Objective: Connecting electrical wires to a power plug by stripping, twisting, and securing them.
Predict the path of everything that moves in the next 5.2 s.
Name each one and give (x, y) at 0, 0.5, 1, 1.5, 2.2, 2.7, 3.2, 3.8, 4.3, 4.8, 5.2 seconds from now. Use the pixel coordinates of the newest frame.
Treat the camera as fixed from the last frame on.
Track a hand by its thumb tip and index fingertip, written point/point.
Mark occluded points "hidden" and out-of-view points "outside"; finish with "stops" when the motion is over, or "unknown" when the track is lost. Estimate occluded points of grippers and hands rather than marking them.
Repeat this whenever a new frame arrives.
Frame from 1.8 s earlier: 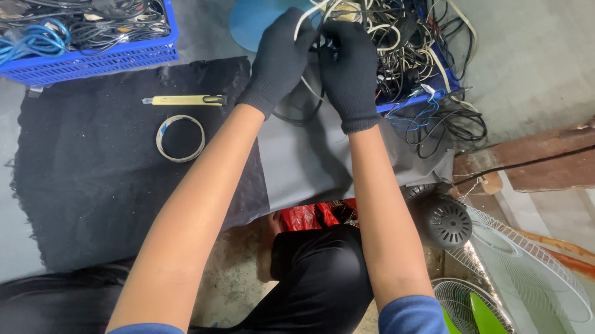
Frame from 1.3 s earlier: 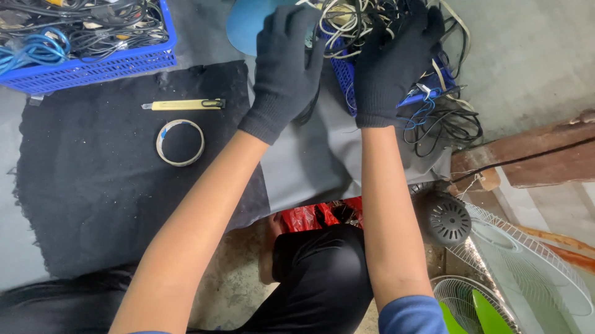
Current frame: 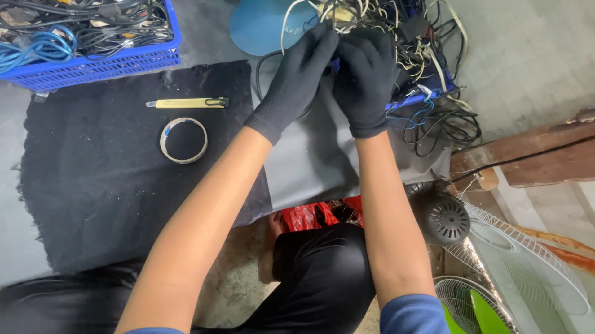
black plug adapter with thin cable: hidden (314, 50) (314, 49) (331, 29) (244, 25) (257, 27) (293, 70) (219, 29) (234, 37) (228, 34) (212, 35)
left hand: (332, 36)/(336, 31) (300, 22)/(312, 31) (309, 22)/(318, 27) (338, 51)/(328, 6) (227, 9)/(231, 15) (289, 25)/(264, 40) (320, 80)/(310, 90) (250, 35)/(251, 9) (262, 67)/(243, 50) (264, 54)/(240, 49) (211, 8)/(230, 13)
right hand: (336, 49)/(335, 44) (395, 30)/(434, 19) (389, 44)/(400, 46) (330, 33)/(341, 6) (323, 51)/(322, 39) (351, 50)/(344, 26) (349, 33)/(352, 6) (339, 54)/(343, 31) (330, 51)/(333, 43) (344, 21)/(341, 36) (340, 41)/(335, 61)

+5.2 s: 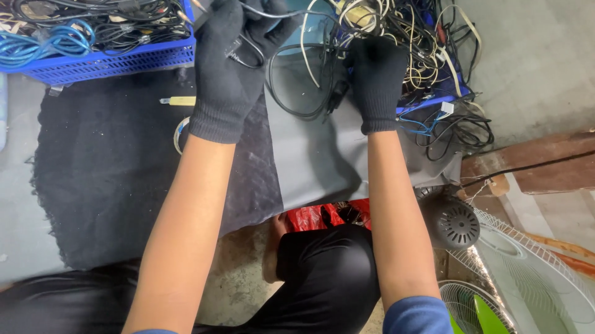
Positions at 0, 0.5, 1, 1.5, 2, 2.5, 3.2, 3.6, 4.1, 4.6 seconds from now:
black plug adapter with thin cable: (232, 35) (219, 41) (306, 58) (225, 37) (301, 47) (289, 50) (249, 38) (315, 63) (261, 32) (255, 37)
left hand: (238, 9)/(256, 14) (202, 7)/(196, 33) (320, 72)/(305, 51) (266, 32)/(244, 44) (324, 39)/(315, 51) (324, 57)/(311, 34) (267, 17)/(256, 25) (326, 77)/(312, 80) (289, 28)/(285, 22) (274, 33)/(273, 47)
right hand: (357, 44)/(351, 64) (359, 44)/(374, 35) (333, 46)/(329, 39) (357, 47)/(351, 34) (332, 46)/(334, 49) (338, 40)/(339, 29) (349, 41)/(346, 33) (345, 56)/(334, 41) (337, 41)/(337, 41) (337, 50)/(337, 44)

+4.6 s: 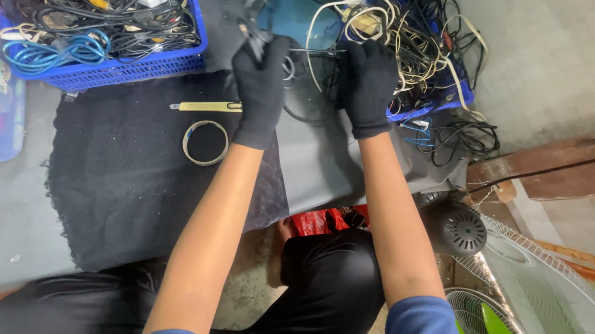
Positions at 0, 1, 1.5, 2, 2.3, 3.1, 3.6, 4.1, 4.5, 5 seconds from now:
black plug adapter with thin cable: (265, 45) (217, 43) (157, 80) (127, 109) (116, 110) (118, 119) (97, 126) (102, 123) (102, 118) (96, 115)
left hand: (283, 41)/(283, 54) (235, 42)/(216, 69) (181, 87)/(168, 90) (83, 92)/(110, 101) (88, 104)/(90, 126) (116, 97)/(110, 121) (91, 109)/(59, 137) (96, 91)/(106, 107) (63, 77)/(73, 67) (85, 93)/(101, 79)
right hand: (344, 56)/(344, 51) (262, 70)/(260, 72) (208, 66)/(213, 81) (203, 58)/(211, 77) (176, 56)/(182, 76) (152, 70)/(152, 82) (152, 72)/(150, 83) (137, 73)/(142, 84) (147, 80)/(145, 84) (142, 74)/(127, 53)

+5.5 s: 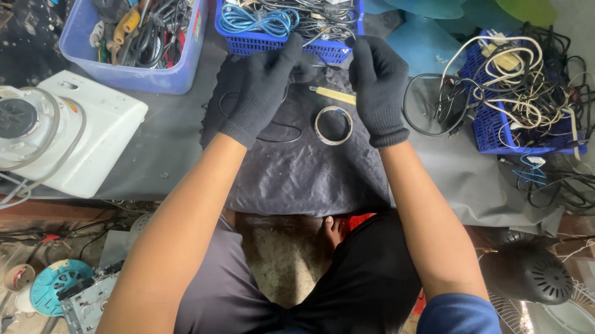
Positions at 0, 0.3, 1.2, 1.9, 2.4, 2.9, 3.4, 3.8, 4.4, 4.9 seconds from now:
left hand: (298, 40)/(312, 74) (308, 53)/(310, 42) (308, 54)/(301, 53) (295, 83)/(309, 40) (317, 63)/(310, 73) (307, 56)/(311, 42) (317, 70)/(310, 89) (317, 76)/(317, 94) (310, 77)/(305, 94) (313, 81)/(303, 100)
right hand: (360, 42)/(345, 52) (344, 60)/(344, 62) (333, 59)/(323, 84) (339, 69)/(340, 58) (332, 56)/(336, 60) (335, 70)/(330, 73) (336, 74)/(333, 75) (322, 78)/(329, 81) (318, 91)/(311, 83) (316, 88)/(304, 72)

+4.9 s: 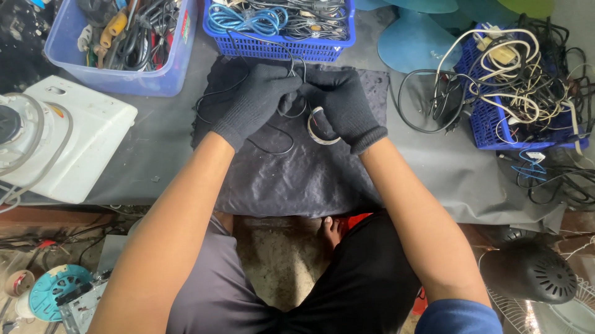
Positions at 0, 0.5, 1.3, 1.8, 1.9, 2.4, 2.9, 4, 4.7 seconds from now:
left hand: (300, 78)/(290, 98) (293, 58)/(284, 81) (298, 66)/(284, 86) (306, 76)/(305, 75) (310, 80)/(306, 73) (316, 90)/(310, 92) (322, 94)/(315, 103) (322, 81)/(323, 80) (310, 76)/(313, 81)
right hand: (302, 85)/(289, 69) (304, 68)/(310, 88) (305, 81)/(299, 80) (321, 64)/(313, 67) (322, 61)/(314, 62) (319, 62)/(314, 64) (317, 63)/(310, 66) (335, 44)/(335, 54) (339, 47)/(332, 55)

